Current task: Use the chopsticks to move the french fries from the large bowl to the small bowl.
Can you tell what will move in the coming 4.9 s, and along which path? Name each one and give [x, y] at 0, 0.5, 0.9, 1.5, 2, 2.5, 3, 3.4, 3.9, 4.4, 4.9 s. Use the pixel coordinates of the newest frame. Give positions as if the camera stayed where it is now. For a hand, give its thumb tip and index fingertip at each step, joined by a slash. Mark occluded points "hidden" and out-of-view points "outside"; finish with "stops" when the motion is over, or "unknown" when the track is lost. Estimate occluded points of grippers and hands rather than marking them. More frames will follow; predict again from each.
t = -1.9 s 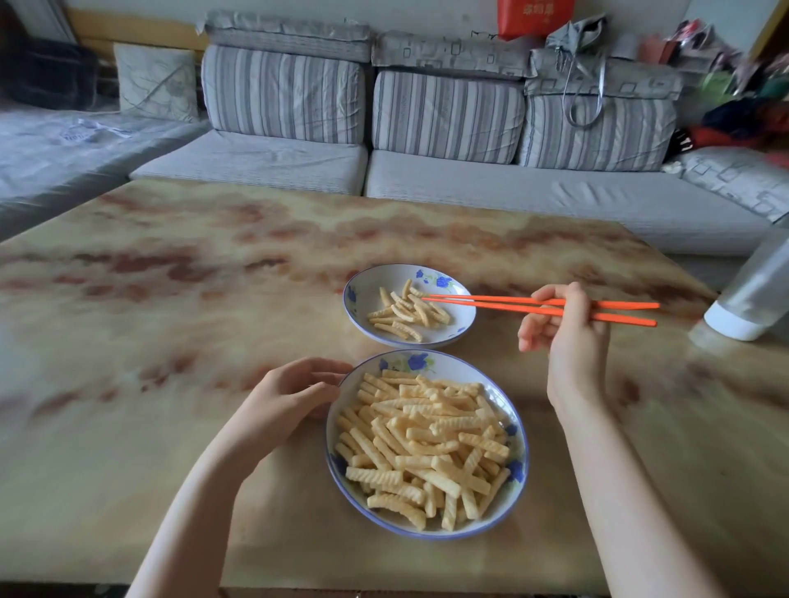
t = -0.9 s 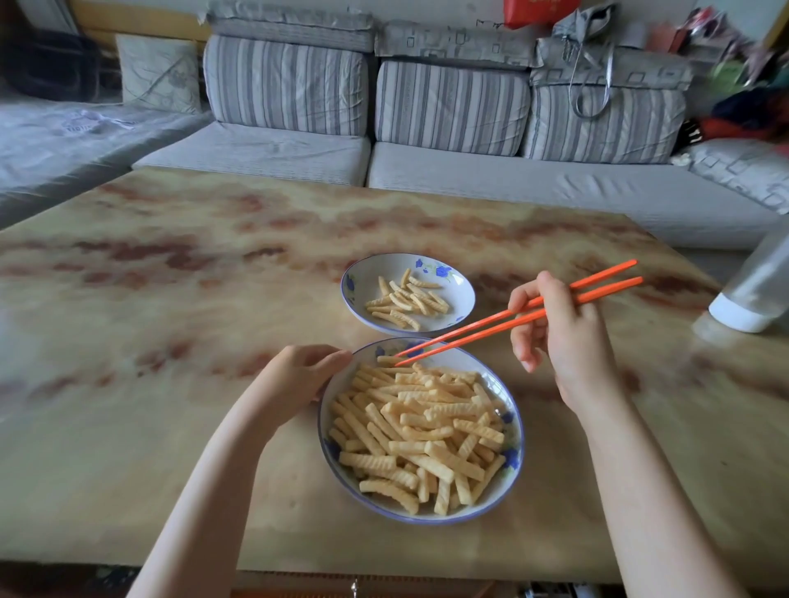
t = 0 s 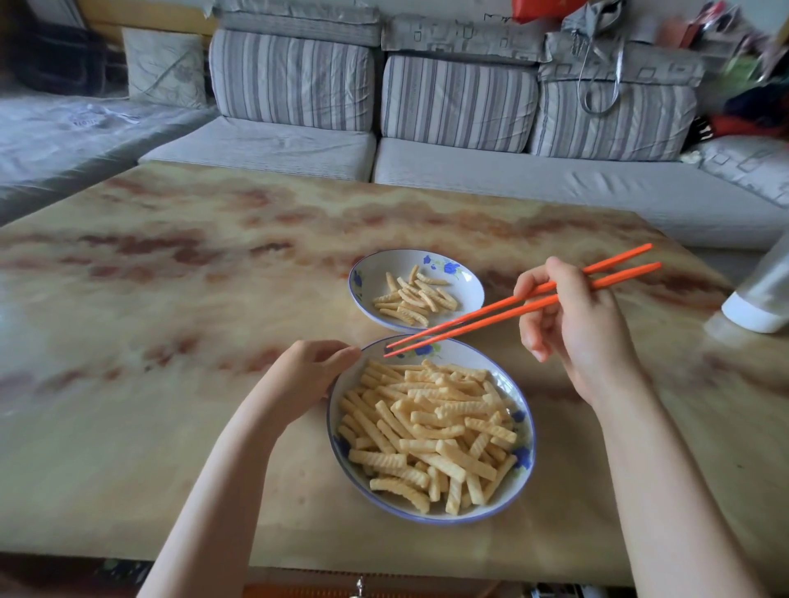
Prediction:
pair of orange chopsticks: [523, 303] [513, 311] [521, 315] [551, 289] [538, 285] [539, 307] [557, 288] [553, 286] [563, 290] [570, 306] [548, 309]
french fry: hidden hidden [418, 374] [410, 296] hidden hidden hidden hidden hidden hidden hidden
french fry: hidden hidden hidden hidden hidden [415, 361] [413, 317] [427, 293] hidden hidden hidden
right hand: [549, 262]/[519, 297] [532, 270]/[505, 307] [539, 275]/[513, 312] [583, 263]/[549, 285] [568, 253]/[534, 280] [560, 264]/[531, 301] [590, 258]/[558, 281] [581, 265]/[542, 282] [592, 259]/[558, 285] [591, 266]/[560, 301] [565, 272]/[538, 305]

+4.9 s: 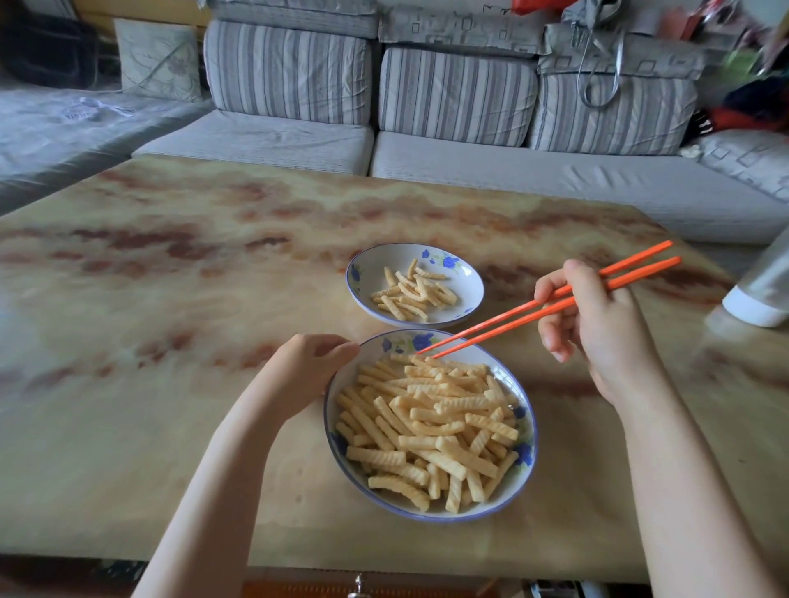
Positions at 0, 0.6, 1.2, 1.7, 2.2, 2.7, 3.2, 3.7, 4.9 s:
pair of orange chopsticks: [550, 303] [553, 279] [542, 283] [564, 303] [551, 293] [544, 295] [554, 290] [560, 288] [564, 298]
french fry: [422, 363] [427, 285] hidden hidden hidden hidden hidden hidden hidden
french fry: hidden hidden hidden [423, 364] [412, 334] [406, 345] [403, 325] [430, 301] hidden
right hand: [568, 265]/[540, 299] [582, 256]/[544, 276] [568, 254]/[535, 279] [589, 258]/[561, 296] [578, 258]/[548, 286] [570, 256]/[539, 290] [584, 253]/[551, 285] [587, 264]/[550, 287] [591, 261]/[558, 290]

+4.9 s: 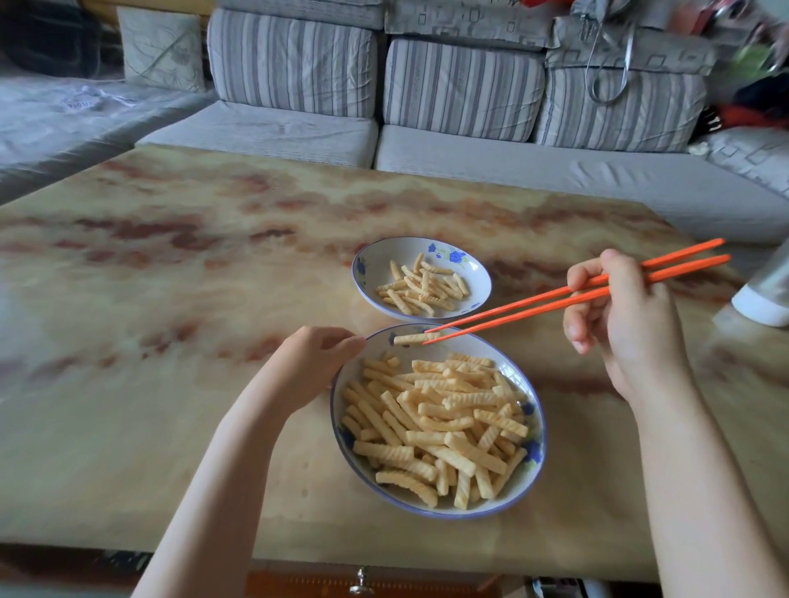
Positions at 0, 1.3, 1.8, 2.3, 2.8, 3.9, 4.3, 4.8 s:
pair of orange chopsticks: [576, 293] [536, 304] [556, 290] [567, 282] [514, 305] [593, 287] [578, 280] [563, 283]
french fry: hidden hidden hidden [377, 366] [377, 366] [426, 309] [445, 277] [445, 273]
right hand: [605, 256]/[571, 286] [563, 260]/[533, 295] [589, 260]/[559, 282] [597, 256]/[561, 277] [536, 258]/[509, 299] [625, 252]/[589, 280] [610, 260]/[573, 277] [589, 261]/[550, 279]

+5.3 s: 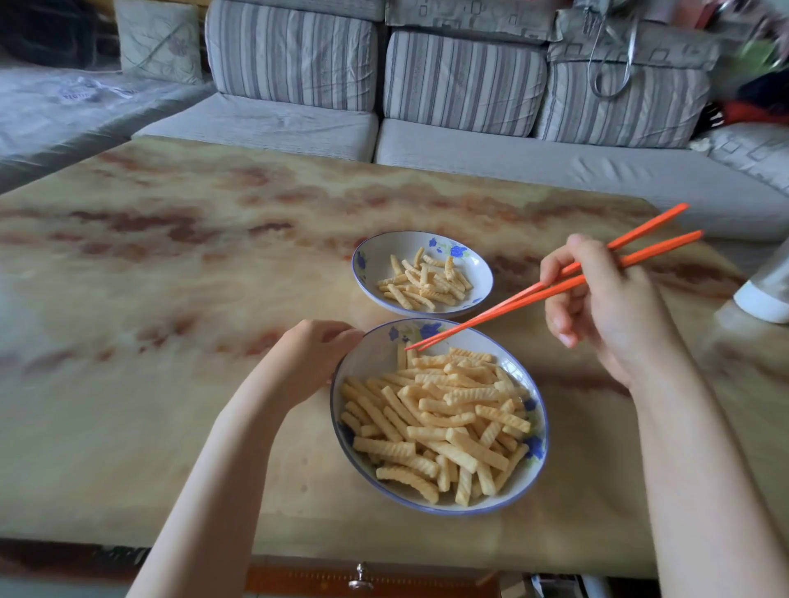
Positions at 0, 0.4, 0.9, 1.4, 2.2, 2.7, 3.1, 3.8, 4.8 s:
pair of orange chopsticks: [552, 284] [550, 286] [557, 272] [541, 273] [531, 294] [551, 269] [531, 265] [579, 289] [541, 261]
french fry: [413, 354] [405, 331] [421, 266] hidden hidden hidden hidden hidden hidden
french fry: [402, 356] [402, 356] [402, 356] [402, 356] [388, 346] [417, 267] [413, 261] hidden hidden
french fry: hidden hidden hidden hidden hidden hidden hidden [431, 351] [434, 254]
right hand: [574, 239]/[548, 281] [582, 249]/[554, 277] [587, 252]/[552, 266] [569, 245]/[537, 268] [555, 254]/[530, 287] [577, 253]/[547, 264] [552, 250]/[523, 264] [596, 246]/[570, 283] [563, 243]/[531, 260]

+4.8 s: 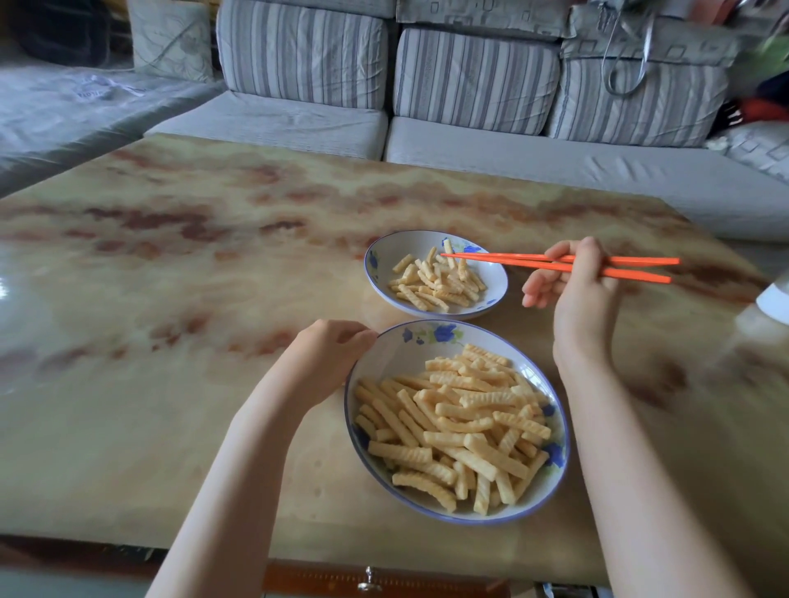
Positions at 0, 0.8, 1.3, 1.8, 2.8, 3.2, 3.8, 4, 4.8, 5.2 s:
pair of orange chopsticks: [560, 263] [635, 283] [659, 304] [643, 301] [559, 260] [591, 275] [629, 294] [622, 297] [606, 271] [573, 266]
french fry: hidden hidden [481, 355] [472, 342] [432, 258] hidden hidden hidden hidden hidden
french fry: hidden hidden hidden hidden hidden hidden [462, 361] [461, 361] [463, 274] [446, 267]
right hand: [583, 244]/[549, 262] [661, 245]/[619, 278] [674, 261]/[637, 299] [673, 260]/[634, 294] [592, 244]/[558, 257] [623, 243]/[589, 268] [654, 248]/[624, 287] [644, 253]/[615, 291] [640, 248]/[605, 264] [604, 248]/[565, 268]

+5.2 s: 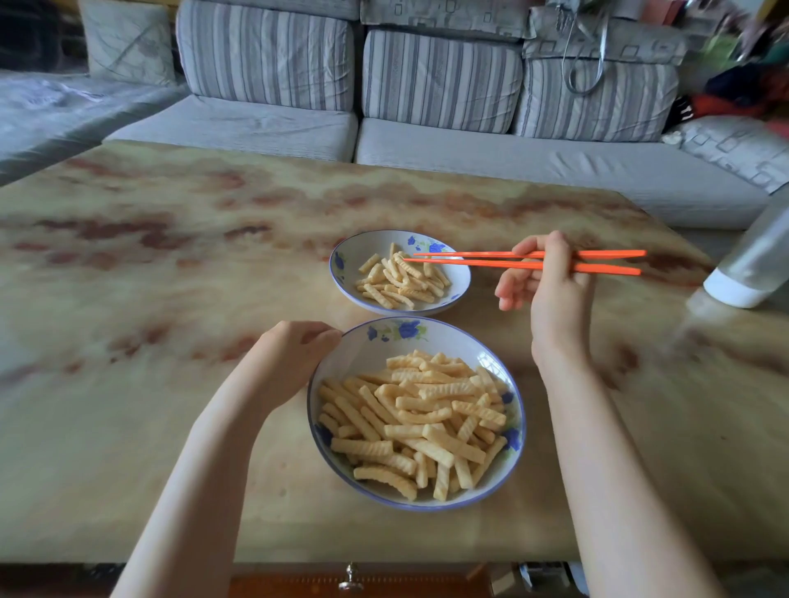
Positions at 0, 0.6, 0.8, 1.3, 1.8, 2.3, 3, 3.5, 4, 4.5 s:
pair of orange chopsticks: [525, 259] [548, 287] [540, 292] [550, 265] [485, 261] [531, 268] [554, 294] [525, 289] [543, 263] [504, 258]
french fry: [403, 363] [403, 363] [401, 362] [400, 288] [376, 269] hidden hidden hidden hidden hidden
french fry: hidden hidden hidden hidden hidden hidden hidden [406, 349] [398, 290] [391, 271]
right hand: [552, 240]/[517, 260] [574, 239]/[547, 279] [565, 242]/[542, 284] [583, 238]/[560, 257] [511, 238]/[480, 260] [558, 233]/[529, 262] [583, 239]/[560, 278] [546, 243]/[520, 282] [576, 231]/[553, 255] [529, 234]/[497, 256]

